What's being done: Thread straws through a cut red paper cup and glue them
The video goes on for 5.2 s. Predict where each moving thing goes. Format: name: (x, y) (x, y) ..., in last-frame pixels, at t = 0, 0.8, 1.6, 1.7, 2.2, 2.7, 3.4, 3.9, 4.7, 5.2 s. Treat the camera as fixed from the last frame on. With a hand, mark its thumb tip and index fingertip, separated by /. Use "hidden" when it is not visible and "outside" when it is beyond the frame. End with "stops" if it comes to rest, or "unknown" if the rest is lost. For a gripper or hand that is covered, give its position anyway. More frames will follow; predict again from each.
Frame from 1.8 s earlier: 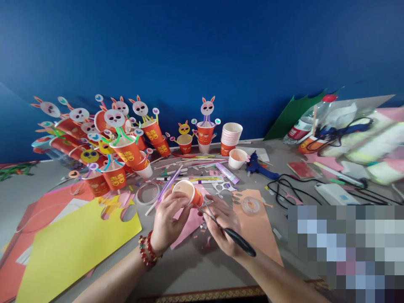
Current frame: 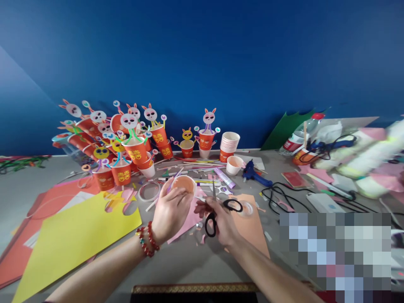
red paper cup with yellow print: (184, 189) (186, 189) (193, 194) (194, 194) (196, 193) (195, 192) (194, 192) (192, 191) (188, 189) (187, 187)
black-handled scissors: (216, 209) (221, 209) (224, 215) (225, 215) (228, 217) (228, 212) (228, 213) (230, 222) (226, 216) (224, 212)
left hand: (188, 198)/(195, 199) (190, 195)/(194, 200) (195, 195)/(196, 201) (195, 195)/(199, 200) (198, 196)/(201, 201) (197, 196)/(201, 199) (197, 196)/(201, 200) (195, 197)/(196, 200) stops
right hand: (207, 197)/(197, 206) (209, 199)/(199, 207) (209, 205)/(201, 205) (211, 205)/(202, 202) (214, 205)/(204, 208) (214, 201)/(204, 207) (213, 200)/(204, 207) (213, 209)/(201, 211) (212, 205)/(202, 208) (211, 202)/(200, 204)

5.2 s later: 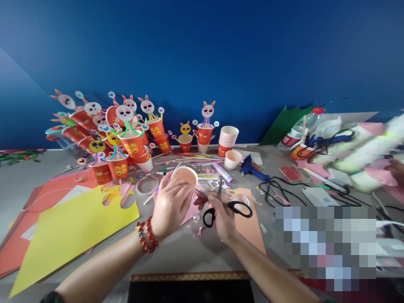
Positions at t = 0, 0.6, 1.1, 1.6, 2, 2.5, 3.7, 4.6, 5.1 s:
red paper cup with yellow print: (185, 180) (186, 183) (190, 192) (186, 180) (191, 191) (186, 180) (186, 182) (191, 181) (192, 181)
black-handled scissors: (221, 205) (223, 210) (225, 220) (220, 203) (223, 221) (220, 203) (222, 206) (223, 209) (223, 211)
right hand: (209, 195)/(197, 197) (208, 200)/(197, 199) (208, 204)/(198, 204) (209, 194)/(199, 198) (207, 205)/(198, 207) (208, 194)/(199, 199) (208, 197)/(198, 200) (206, 198)/(197, 200) (207, 198)/(200, 205)

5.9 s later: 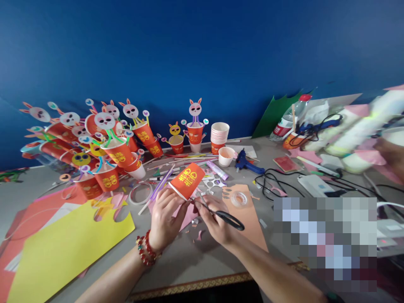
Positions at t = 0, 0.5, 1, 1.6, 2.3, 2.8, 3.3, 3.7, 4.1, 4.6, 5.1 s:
red paper cup with yellow print: (187, 180) (191, 181) (187, 183) (189, 183) (191, 183) (192, 181) (190, 180) (196, 181) (197, 186) (188, 184) (198, 186)
black-handled scissors: (217, 213) (214, 217) (214, 218) (213, 220) (215, 212) (215, 213) (215, 208) (211, 211) (206, 217) (210, 207) (209, 214)

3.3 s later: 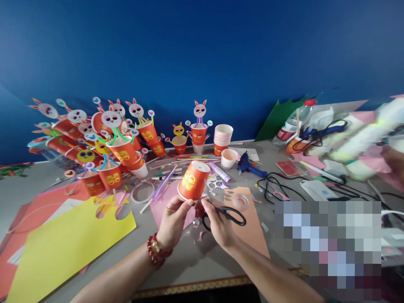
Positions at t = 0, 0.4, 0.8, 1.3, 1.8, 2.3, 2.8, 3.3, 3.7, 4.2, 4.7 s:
red paper cup with yellow print: (194, 181) (199, 182) (200, 187) (191, 184) (201, 186) (200, 191) (196, 190) (198, 184) (193, 189) (195, 187) (196, 181)
black-handled scissors: (218, 210) (213, 213) (208, 218) (213, 209) (212, 215) (209, 219) (211, 208) (216, 201) (214, 209) (208, 219) (212, 212)
left hand: (192, 201)/(191, 201) (192, 197)/(194, 198) (189, 197)/(188, 204) (192, 200)/(192, 206) (191, 198)/(190, 207) (188, 198)/(190, 205) (192, 201)/(193, 209) (195, 203)/(198, 201) (192, 203)/(196, 205) (191, 196)/(193, 198) (193, 195)/(194, 194)
right hand: (204, 200)/(201, 214) (199, 202)/(196, 212) (198, 204)/(200, 215) (199, 201)/(194, 213) (199, 203)/(200, 215) (199, 205)/(201, 216) (199, 200)/(196, 217) (207, 191)/(197, 212) (202, 198)/(199, 211) (196, 202)/(198, 213) (201, 201)/(200, 211)

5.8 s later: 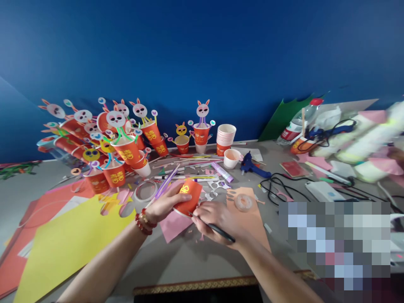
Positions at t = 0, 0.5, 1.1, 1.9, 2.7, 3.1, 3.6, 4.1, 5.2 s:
black-handled scissors: (211, 226) (210, 224) (213, 219) (214, 209) (212, 211) (216, 214) (218, 209) (230, 214) (220, 227)
left hand: (191, 195)/(196, 184) (190, 197)/(190, 182) (185, 202)/(180, 181) (186, 201)/(174, 180) (187, 197)/(181, 182) (184, 194)/(184, 182) (184, 195)/(181, 182) unknown
right hand: (196, 217)/(198, 228) (195, 214)/(198, 228) (196, 210)/(197, 228) (201, 200)/(196, 220) (198, 206)/(200, 223) (200, 208)/(203, 226) (202, 201)/(203, 222) (209, 204)/(207, 220) (206, 205)/(201, 202)

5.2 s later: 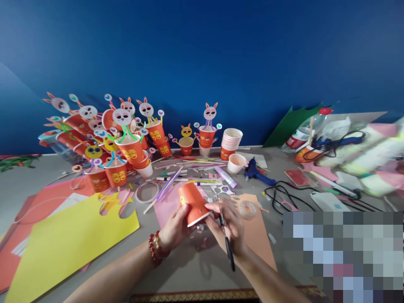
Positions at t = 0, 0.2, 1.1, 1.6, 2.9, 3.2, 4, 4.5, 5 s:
red paper cup with yellow print: (193, 205) (194, 204) (193, 208) (186, 201) (189, 201) (180, 194) (187, 199) (194, 205) (201, 207)
black-handled scissors: (226, 237) (227, 237) (218, 239) (219, 235) (215, 227) (232, 209) (213, 237) (217, 229) (232, 215)
left hand: (187, 203)/(199, 201) (187, 203)/(201, 201) (189, 206)/(199, 204) (187, 198)/(186, 187) (192, 198)/(189, 188) (180, 192)/(179, 184) (186, 199)/(186, 189) (192, 196)/(200, 204) (190, 198)/(195, 193)
right hand: (211, 212)/(206, 208) (211, 212)/(206, 209) (207, 218)/(202, 209) (203, 214)/(203, 216) (205, 217)/(205, 218) (210, 201)/(211, 206) (204, 217)/(203, 219) (204, 212)/(211, 217) (213, 195)/(213, 201)

